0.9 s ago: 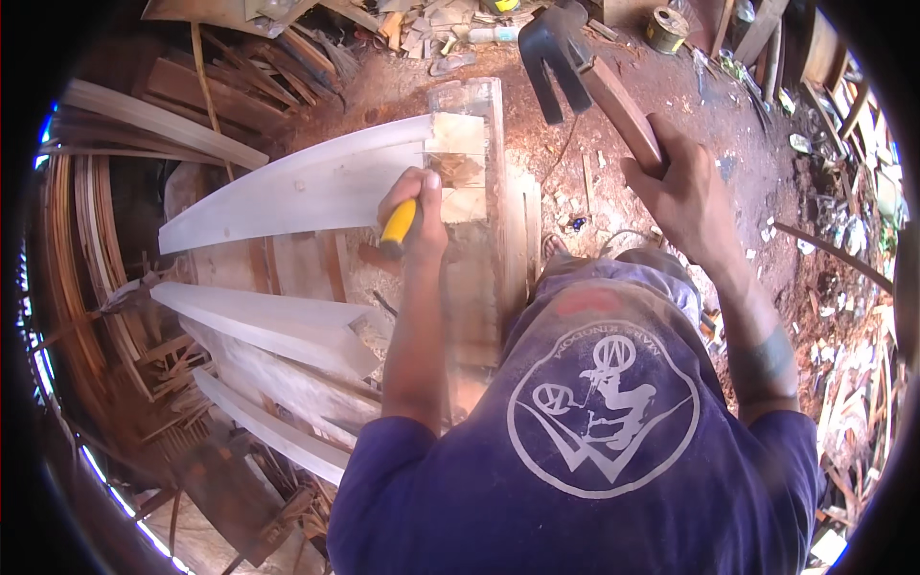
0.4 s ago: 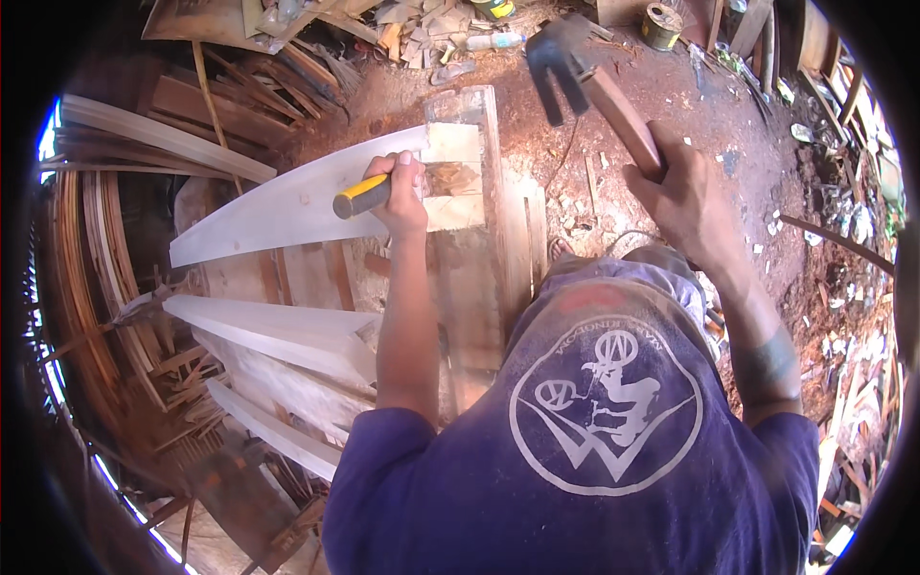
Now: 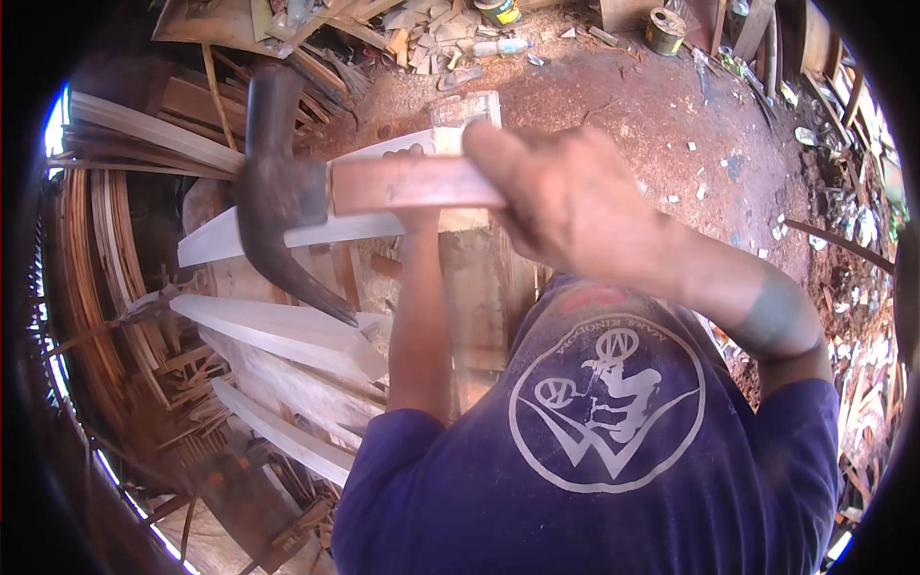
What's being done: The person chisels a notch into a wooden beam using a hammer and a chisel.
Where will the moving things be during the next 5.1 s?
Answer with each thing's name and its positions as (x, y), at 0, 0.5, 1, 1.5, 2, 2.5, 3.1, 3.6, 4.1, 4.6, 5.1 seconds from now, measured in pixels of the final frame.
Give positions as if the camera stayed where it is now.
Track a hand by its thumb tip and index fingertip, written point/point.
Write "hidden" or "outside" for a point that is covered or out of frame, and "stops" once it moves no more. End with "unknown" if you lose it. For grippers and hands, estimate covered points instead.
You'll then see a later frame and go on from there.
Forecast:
claw hammer with wooden handle: (377, 187) (429, 150) (557, 104) (558, 122) (397, 154) (504, 137) (565, 99) (636, 111) (360, 190) (420, 152) (579, 103)
chisel with yellow and black handle: (399, 182) (406, 176) (418, 100) (391, 178) (408, 176) (397, 178) (392, 186) (378, 209) (393, 186) (409, 166) (393, 155)
left hand: (422, 149)/(411, 160) (422, 146)/(407, 140) (437, 83)/(429, 98) (403, 142)/(403, 161) (423, 140)/(397, 135) (403, 151)/(406, 168) (405, 159)/(406, 180) (384, 180)/(392, 193) (424, 147)/(403, 142) (417, 134)/(407, 130) (406, 129)/(405, 150)
right hand: (515, 171)/(508, 150) (514, 157)/(505, 137) (615, 158)/(613, 143) (618, 169)/(615, 153) (499, 155)/(488, 125) (579, 170)/(567, 155) (619, 159)/(625, 147) (660, 180)/(670, 166) (503, 176)/(480, 147) (509, 153)/(496, 131) (621, 165)/(624, 151)

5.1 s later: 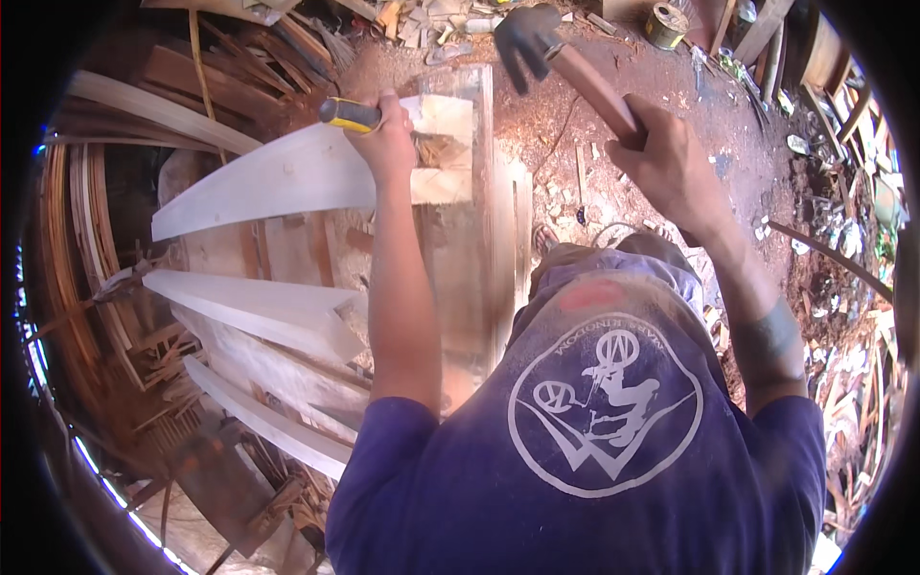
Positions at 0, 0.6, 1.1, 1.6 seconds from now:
claw hammer with wooden handle: (585, 81) (654, 115) (651, 123) (584, 104)
chisel with yellow and black handle: (377, 122) (339, 131) (364, 151) (384, 140)
left hand: (392, 96)/(390, 118) (354, 95)/(356, 121) (381, 130)/(376, 138) (402, 119)/(394, 128)
right hand: (624, 148)/(627, 134) (666, 173)/(677, 166) (667, 182)/(675, 173) (634, 158)/(634, 146)

